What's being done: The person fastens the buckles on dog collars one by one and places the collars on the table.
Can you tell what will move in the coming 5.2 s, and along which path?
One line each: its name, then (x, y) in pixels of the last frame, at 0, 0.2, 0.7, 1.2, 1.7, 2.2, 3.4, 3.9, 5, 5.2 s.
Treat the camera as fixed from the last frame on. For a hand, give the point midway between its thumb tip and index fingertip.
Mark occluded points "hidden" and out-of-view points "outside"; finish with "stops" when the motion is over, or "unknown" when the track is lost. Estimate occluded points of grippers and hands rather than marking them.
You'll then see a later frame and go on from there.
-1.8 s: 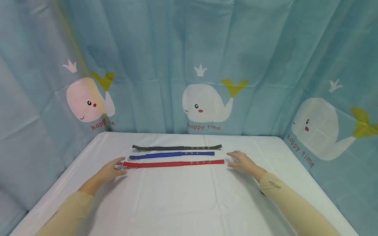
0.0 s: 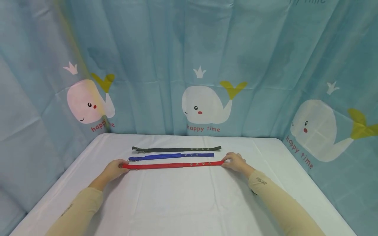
red dog collar: (173, 165) (173, 166) (175, 165) (176, 164) (180, 160) (185, 156) (192, 157) (192, 159) (186, 155) (186, 156)
left hand: (122, 169) (122, 170) (124, 168) (128, 159) (130, 149) (140, 143) (155, 137) (158, 137) (163, 140) (165, 141)
right hand: (219, 165) (219, 164) (220, 157) (221, 152) (222, 144) (225, 136) (218, 135) (217, 136) (205, 142) (204, 142)

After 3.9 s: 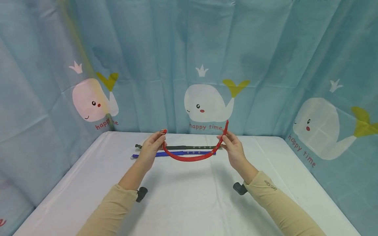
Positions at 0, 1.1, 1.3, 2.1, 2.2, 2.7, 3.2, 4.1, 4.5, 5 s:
left hand: (161, 135) (165, 138) (168, 138) (177, 140) (178, 141) (181, 142) (182, 143) (184, 144) (187, 146) (191, 144)
right hand: (219, 134) (207, 139) (206, 139) (199, 144) (198, 145) stops

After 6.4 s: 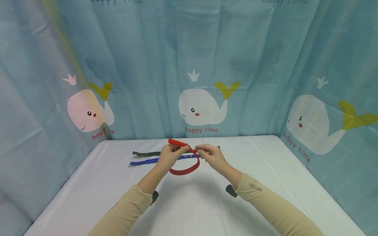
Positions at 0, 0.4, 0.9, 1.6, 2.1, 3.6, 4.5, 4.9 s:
left hand: (184, 149) (190, 156) (191, 157) (187, 157) (183, 155) (181, 153) (182, 153) (181, 150)
right hand: (192, 150) (182, 146) (183, 149) (193, 136) (194, 135) (184, 151) (186, 152) (187, 148)

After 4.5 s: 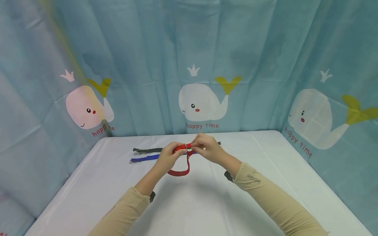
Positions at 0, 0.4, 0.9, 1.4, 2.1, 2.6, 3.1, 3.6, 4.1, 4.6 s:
left hand: (182, 150) (181, 147) (182, 149) (185, 154) (182, 156) (179, 160) (178, 160) (178, 157) (178, 160) (177, 154)
right hand: (186, 150) (187, 145) (185, 149) (181, 148) (186, 135) (186, 138) (182, 142) (180, 143) (180, 148) (183, 148)

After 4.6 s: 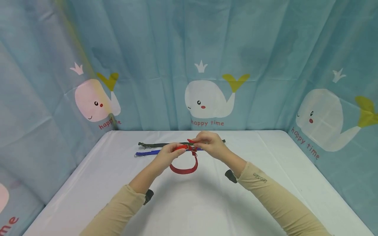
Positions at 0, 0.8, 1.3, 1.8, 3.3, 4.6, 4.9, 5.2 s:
red dog collar: (184, 159) (185, 158) (184, 157) (183, 157) (193, 150) (216, 148) (222, 146) (226, 144)
left hand: (182, 151) (181, 149) (182, 151) (182, 151) (177, 145) (200, 148) (208, 149) (213, 150)
right hand: (189, 145) (187, 149) (188, 149) (188, 151) (203, 150) (224, 152) (229, 151) (232, 150)

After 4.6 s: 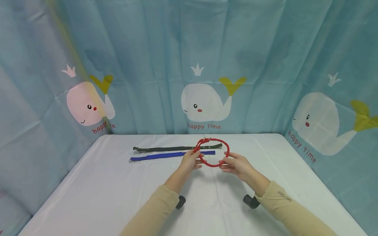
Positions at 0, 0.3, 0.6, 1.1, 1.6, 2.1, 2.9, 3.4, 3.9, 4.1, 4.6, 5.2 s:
red dog collar: (213, 152) (219, 150) (223, 148) (229, 147) (236, 145) (239, 144) (235, 142) (233, 139) stops
left hand: (197, 152) (204, 153) (209, 154) (216, 154) (222, 151) (225, 150) (226, 152) (224, 150) (204, 150) (194, 148) (175, 151) (155, 153)
right hand: (221, 156) (227, 155) (230, 154) (235, 153) (243, 153) (241, 150) (240, 148) (240, 146) (242, 146) (240, 147) (227, 148) (217, 152)

